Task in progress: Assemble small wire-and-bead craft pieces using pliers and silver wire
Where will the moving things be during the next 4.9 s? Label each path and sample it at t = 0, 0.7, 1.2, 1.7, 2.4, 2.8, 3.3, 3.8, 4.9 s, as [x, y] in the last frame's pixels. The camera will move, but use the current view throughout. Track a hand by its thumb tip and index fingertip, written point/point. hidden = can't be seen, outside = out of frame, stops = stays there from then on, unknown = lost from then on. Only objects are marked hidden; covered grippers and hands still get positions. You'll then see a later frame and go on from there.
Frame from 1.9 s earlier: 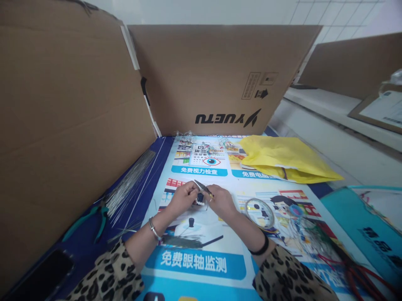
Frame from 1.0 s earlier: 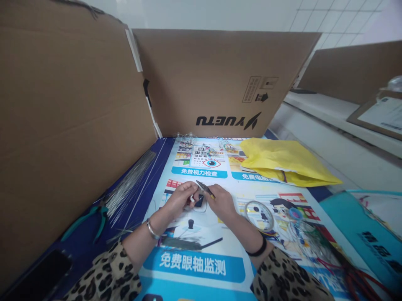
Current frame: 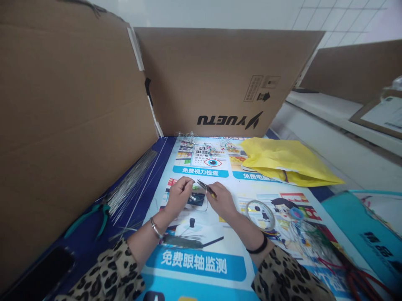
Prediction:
left hand: [192, 183]/[194, 186] [198, 188]/[199, 194] [198, 189]/[200, 194] [195, 186]/[197, 191] [196, 186]/[197, 190] [196, 186]/[197, 191] [196, 186]/[197, 191] [198, 185]/[198, 191] [196, 190]/[194, 193]

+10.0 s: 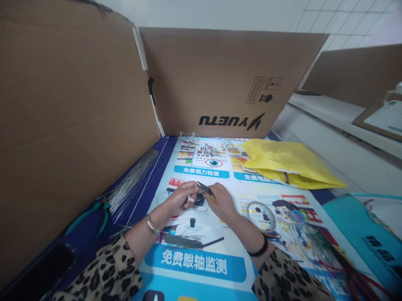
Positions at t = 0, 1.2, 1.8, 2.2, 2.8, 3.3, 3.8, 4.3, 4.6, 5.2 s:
yellow-handled needle-nose pliers: [209, 192] [210, 192] [209, 193] [210, 193] [209, 192] [215, 192] [219, 213] [221, 213] [222, 214] [223, 224]
silver wire piece with white beads: [194, 194] [195, 192] [194, 192] [194, 192] [186, 182] [188, 183] [189, 188] [192, 191] [194, 190] [201, 195]
left hand: [200, 187]/[198, 192] [200, 189]/[199, 193] [201, 189]/[198, 194] [201, 189]/[198, 194] [189, 177]/[189, 180] [189, 178]/[190, 180] [191, 181]/[192, 183] [194, 182]/[195, 185] [196, 183]/[197, 185] [199, 190]/[203, 191]
right hand: [206, 193]/[206, 193] [207, 193]/[208, 195] [206, 193]/[208, 196] [206, 193]/[208, 196] [204, 194]/[206, 193] [205, 195]/[208, 191] [211, 216]/[214, 211] [216, 216]/[219, 207] [217, 215]/[219, 207] [218, 208]/[216, 205]

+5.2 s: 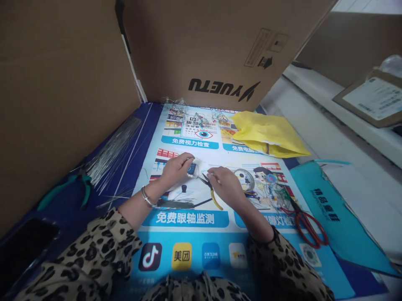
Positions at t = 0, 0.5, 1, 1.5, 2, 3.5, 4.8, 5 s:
silver wire piece with white beads: [193, 165] [194, 159] [194, 160] [195, 158] [195, 159] [187, 155] [183, 159] [181, 158]
left hand: [191, 160]/[195, 160] [190, 160]/[194, 158] [186, 161]/[193, 159] [190, 160]/[191, 158] [190, 161]/[191, 162] [186, 153]/[186, 154] [181, 163]/[181, 161] [179, 161]/[180, 162]
right hand: [209, 175]/[207, 173] [198, 160]/[196, 158] [199, 161]/[194, 160] [202, 159]/[199, 157] [199, 160]/[198, 157] [208, 154]/[206, 154] [196, 164]/[196, 160] [184, 190]/[184, 192]

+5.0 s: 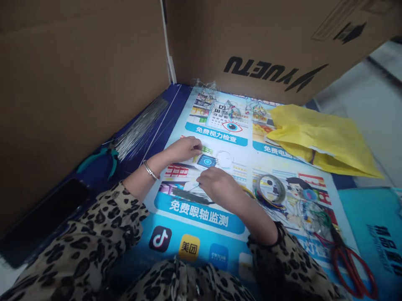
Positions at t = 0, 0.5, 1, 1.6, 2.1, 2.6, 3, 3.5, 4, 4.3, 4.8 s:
silver wire piece with white beads: [202, 150] [201, 150] [199, 177] [209, 168] [212, 165] [212, 164] [210, 162] [211, 161] [207, 161] stops
left hand: [200, 153]/[200, 153] [200, 151]/[201, 152] [196, 181]/[193, 186] [198, 173]/[201, 175] [202, 170]/[205, 170] [202, 169]/[205, 170] [201, 168]/[204, 168] [199, 167]/[204, 165] [201, 159]/[204, 160] [202, 159]/[204, 160] [206, 163]/[205, 163]
right hand: [201, 185]/[200, 187] [194, 190]/[194, 194] [211, 185]/[205, 185] [219, 177]/[214, 177] [220, 172]/[216, 170] [219, 171]/[214, 169] [216, 168]/[212, 166] [215, 166]/[210, 163] [210, 165]/[208, 161] stops

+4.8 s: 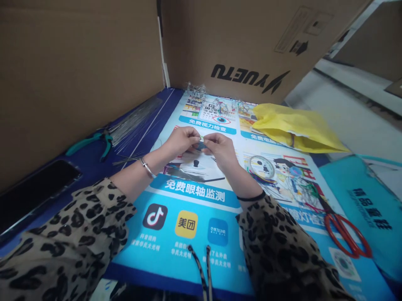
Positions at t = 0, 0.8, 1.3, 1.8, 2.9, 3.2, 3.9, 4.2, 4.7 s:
yellow-handled needle-nose pliers: [235, 177] [235, 177] [235, 177] [235, 177] [219, 153] [221, 150] [217, 153] stops
silver wire piece with white beads: [202, 140] [202, 140] [201, 144] [199, 136] [202, 142] [202, 140] [202, 148] stops
left hand: [201, 140]/[200, 140] [201, 142]/[199, 141] [202, 143]/[199, 143] [200, 134]/[195, 135] [195, 134]/[192, 133] [194, 135]/[192, 133] [200, 139]/[196, 138] stops
right hand: [204, 141]/[205, 139] [204, 143]/[204, 140] [202, 145]/[205, 143] [235, 159]/[232, 162] [216, 156]/[223, 151] [217, 155]/[224, 148] [216, 159]/[218, 149] stops

